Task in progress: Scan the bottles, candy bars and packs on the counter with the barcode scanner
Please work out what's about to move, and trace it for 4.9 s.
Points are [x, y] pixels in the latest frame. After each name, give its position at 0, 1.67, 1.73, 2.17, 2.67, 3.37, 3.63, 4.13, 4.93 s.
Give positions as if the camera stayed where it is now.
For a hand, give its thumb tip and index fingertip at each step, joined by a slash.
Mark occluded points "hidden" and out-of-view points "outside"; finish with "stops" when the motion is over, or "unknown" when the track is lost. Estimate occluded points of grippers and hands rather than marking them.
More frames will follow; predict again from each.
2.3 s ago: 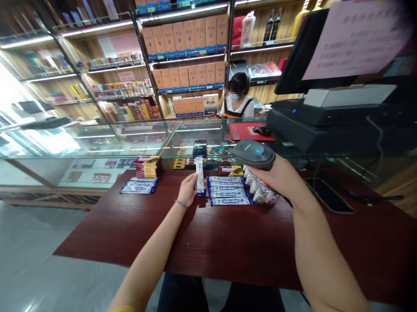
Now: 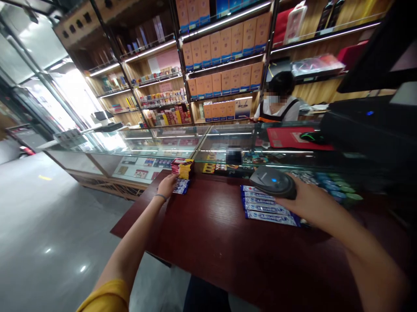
gray handheld barcode scanner: hidden [304, 174] [293, 181] [276, 184] [284, 178] [284, 176] [283, 177] [288, 177] [354, 175]
blue and white candy bar: [272, 218] [234, 184] [230, 185] [227, 184] [213, 164] [174, 188] [175, 188] [174, 189] hidden
blue and white candy bar: [270, 210] [270, 210] [270, 210] [270, 210] [270, 210] [270, 210] [270, 210] [270, 210] [287, 220]
left hand: [176, 181]/[180, 176] [232, 180]/[234, 181] [229, 180]/[230, 182] [225, 181]/[227, 181] [213, 173]/[210, 165] [172, 185]/[175, 182] [172, 186]/[176, 183] [182, 185]/[184, 180] [274, 221]/[274, 210]

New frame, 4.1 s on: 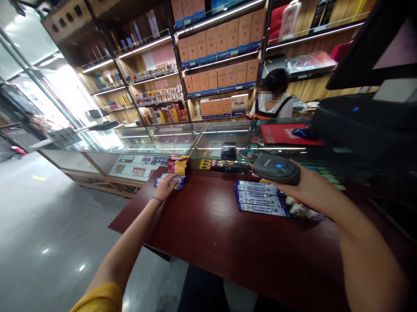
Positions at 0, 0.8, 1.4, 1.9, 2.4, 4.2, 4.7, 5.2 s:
gray handheld barcode scanner: [276, 169] [332, 165] [331, 162] [269, 174] [259, 177] [265, 175] [276, 171] [304, 164]
blue and white candy bar: [263, 210] [268, 209] [266, 195] [222, 176] [222, 176] [168, 187] stops
left hand: [178, 181]/[180, 176] [265, 211]/[265, 202] [256, 196]/[257, 199] [219, 176]/[224, 177] [219, 176]/[224, 177] [164, 189]/[169, 184] [166, 192]/[172, 183] [215, 191]/[219, 183]
right hand: [273, 182]/[271, 166] [325, 183]/[328, 179] [323, 179]/[326, 177] [271, 187]/[268, 171] [261, 191]/[259, 173] [265, 187]/[266, 172] [274, 183]/[271, 167] [297, 178]/[291, 161]

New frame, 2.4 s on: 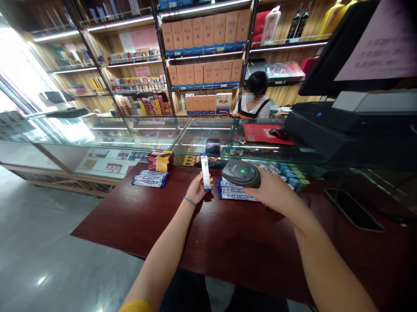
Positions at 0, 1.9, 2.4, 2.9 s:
gray handheld barcode scanner: [241, 173] [247, 171] [256, 167] [281, 162]
blue and white candy bar: [206, 172] [148, 185] stops
left hand: [203, 172]/[208, 173] [143, 187]/[149, 182] [146, 190]/[153, 181] [199, 188]/[203, 179]
right hand: [243, 187]/[241, 169] [246, 183]/[247, 169] [254, 180]/[252, 164] [276, 174]/[270, 158]

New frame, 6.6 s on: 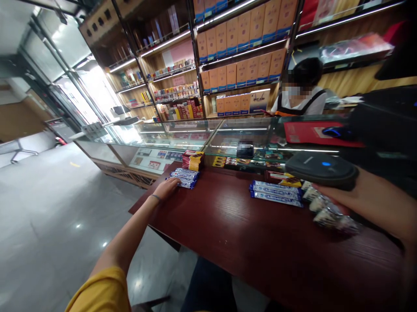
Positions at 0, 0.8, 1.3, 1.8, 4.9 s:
gray handheld barcode scanner: hidden hidden [356, 167] [364, 165] [298, 173]
blue and white candy bar: [276, 198] [276, 198] [276, 198] [281, 199] [179, 185]
left hand: [176, 186]/[182, 184] [196, 185]/[198, 178] [263, 190]/[267, 183] [275, 198]/[276, 193] [173, 189]/[179, 184]

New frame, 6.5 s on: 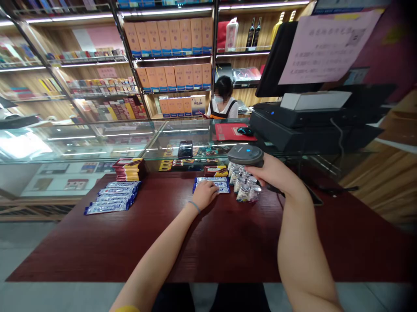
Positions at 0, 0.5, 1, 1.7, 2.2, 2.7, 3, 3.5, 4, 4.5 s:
gray handheld barcode scanner: [246, 155] [238, 149] [207, 169] [181, 183] [171, 194] [185, 179] [194, 171] [235, 148] [240, 147] [224, 157]
blue and white candy bar: [216, 189] [187, 172] [181, 171] [126, 186] [104, 213] hidden hidden hidden hidden hidden
blue and white candy bar: hidden hidden hidden hidden hidden hidden hidden [214, 181] [215, 178] [190, 154]
left hand: [219, 193]/[220, 191] [185, 167]/[190, 169] [179, 166]/[184, 166] [129, 191]/[130, 183] [107, 216]/[114, 208] [120, 203]/[128, 192] [164, 184]/[168, 178] [205, 180]/[206, 175] [205, 180]/[208, 176] [187, 159]/[190, 161]
right hand: [244, 168]/[245, 163] [233, 162]/[234, 155] [209, 180]/[210, 167] [183, 195]/[185, 183] [175, 205]/[176, 191] unknown

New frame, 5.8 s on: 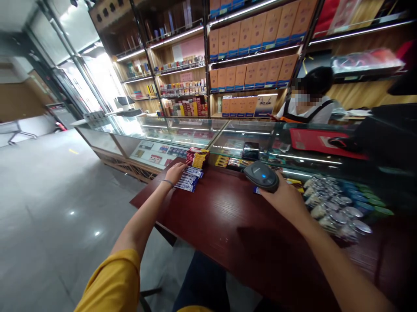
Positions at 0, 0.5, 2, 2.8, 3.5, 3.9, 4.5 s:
gray handheld barcode scanner: [261, 176] [253, 178] [336, 161] [295, 178] [298, 172] [287, 174] [273, 177]
blue and white candy bar: hidden hidden [290, 198] [257, 169] [239, 156] [197, 168] [193, 171]
left hand: [183, 171]/[189, 168] [182, 173]/[191, 167] [276, 198]/[278, 200] [250, 170]/[249, 170] [234, 165]/[230, 156] [191, 171]/[195, 165] [183, 174]/[189, 171]
right hand: [259, 187]/[265, 176] [254, 188]/[258, 179] [327, 175]/[329, 171] [298, 191]/[297, 173] [293, 185]/[295, 168] unknown

